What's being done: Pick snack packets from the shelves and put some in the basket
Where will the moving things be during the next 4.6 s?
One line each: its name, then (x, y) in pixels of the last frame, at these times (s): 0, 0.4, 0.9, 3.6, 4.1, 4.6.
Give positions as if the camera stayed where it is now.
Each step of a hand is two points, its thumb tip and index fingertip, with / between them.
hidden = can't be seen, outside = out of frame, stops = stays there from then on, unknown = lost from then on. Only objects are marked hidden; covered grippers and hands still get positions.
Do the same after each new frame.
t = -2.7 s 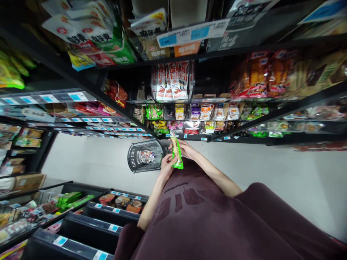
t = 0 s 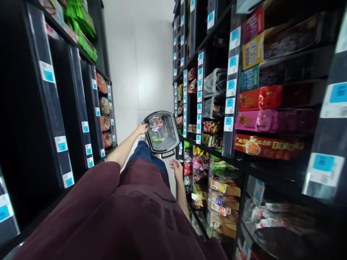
green snack packet with white top: (158, 140) (158, 140) (158, 140) hidden hidden (170, 132)
left hand: (148, 129)/(149, 129) (151, 144)/(151, 145) (162, 143)/(162, 144) unknown
right hand: (173, 162)/(172, 162) (174, 163)/(174, 163) (174, 153)/(175, 153) unknown

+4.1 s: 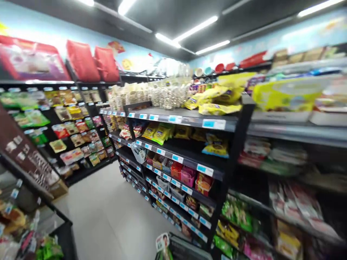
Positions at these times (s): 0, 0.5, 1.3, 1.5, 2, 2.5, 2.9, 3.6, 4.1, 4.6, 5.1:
green snack packet with white top: hidden (178, 259) (176, 258) outside (176, 246) (180, 255) (171, 258) outside outside outside outside

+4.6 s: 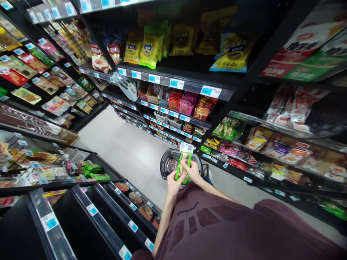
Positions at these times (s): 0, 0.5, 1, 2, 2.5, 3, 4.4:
left hand: (185, 175)/(183, 175) (183, 174)/(183, 173) (181, 172)/(179, 169) (177, 171)/(185, 171) stops
right hand: (181, 162)/(182, 164) (181, 162)/(182, 164) (185, 161)/(178, 158) (182, 163)/(181, 162) (182, 161)/(180, 160) stops

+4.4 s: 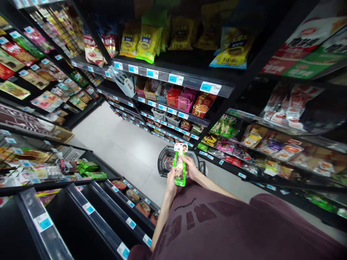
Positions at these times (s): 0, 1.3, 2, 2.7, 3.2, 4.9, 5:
green snack packet with white top: (180, 164) (182, 165) (183, 164) (184, 161) (192, 159) hidden hidden
left hand: (175, 167)/(182, 167) (182, 169)/(182, 165) (182, 168)/(182, 164) (187, 171)/(183, 162) (195, 165)/(194, 162) (204, 172)/(205, 172) (204, 173)/(205, 173)
right hand: (180, 157)/(179, 157) (180, 158)/(180, 154) (183, 154)/(182, 153) (187, 153)/(187, 153) (197, 160)/(196, 159) (229, 136)/(226, 136) (224, 142)/(221, 143)

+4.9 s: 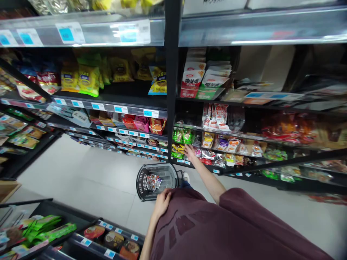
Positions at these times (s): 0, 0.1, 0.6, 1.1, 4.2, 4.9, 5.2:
orange and white snack packet: hidden hidden hidden hidden hidden (193, 194) (248, 211)
orange and white snack packet: hidden hidden hidden hidden hidden (197, 197) (250, 214)
left hand: (170, 192)/(173, 190) (170, 192)/(173, 191) (170, 200)/(170, 199) (161, 212)/(161, 216) unknown
right hand: (187, 147)/(185, 147) (185, 153)/(183, 155) (184, 182)/(186, 183) (180, 187)/(182, 189) unknown

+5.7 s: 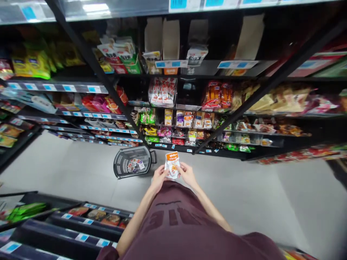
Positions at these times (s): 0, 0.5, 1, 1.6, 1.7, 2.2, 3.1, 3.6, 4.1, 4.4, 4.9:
orange and white snack packet: (172, 165) (158, 160) (159, 162) (175, 171) (176, 172) (177, 171) (185, 166) (180, 168) (183, 177) (171, 174) (162, 169)
orange and white snack packet: (173, 166) (181, 163) (183, 164) (183, 166) (184, 168) (173, 170) (168, 168) (172, 174) (176, 174) (176, 174) (192, 167)
left hand: (169, 169)/(170, 166) (156, 163)/(155, 160) (159, 166)/(157, 163) (173, 175)/(172, 171) (174, 175)/(173, 171) (176, 174)/(176, 173) (166, 168)/(159, 163) (171, 174)/(169, 171) (174, 174)/(172, 172) (172, 174)/(172, 171) (162, 167)/(158, 164)
right hand: (176, 166)/(174, 165) (183, 167)/(183, 161) (186, 169)/(187, 163) (185, 171)/(186, 164) (184, 171)/(185, 165) (179, 172)/(184, 167) (187, 166)/(187, 161) (182, 170)/(181, 164) (183, 171)/(178, 169) (176, 174)/(175, 168) (193, 166)/(194, 163)

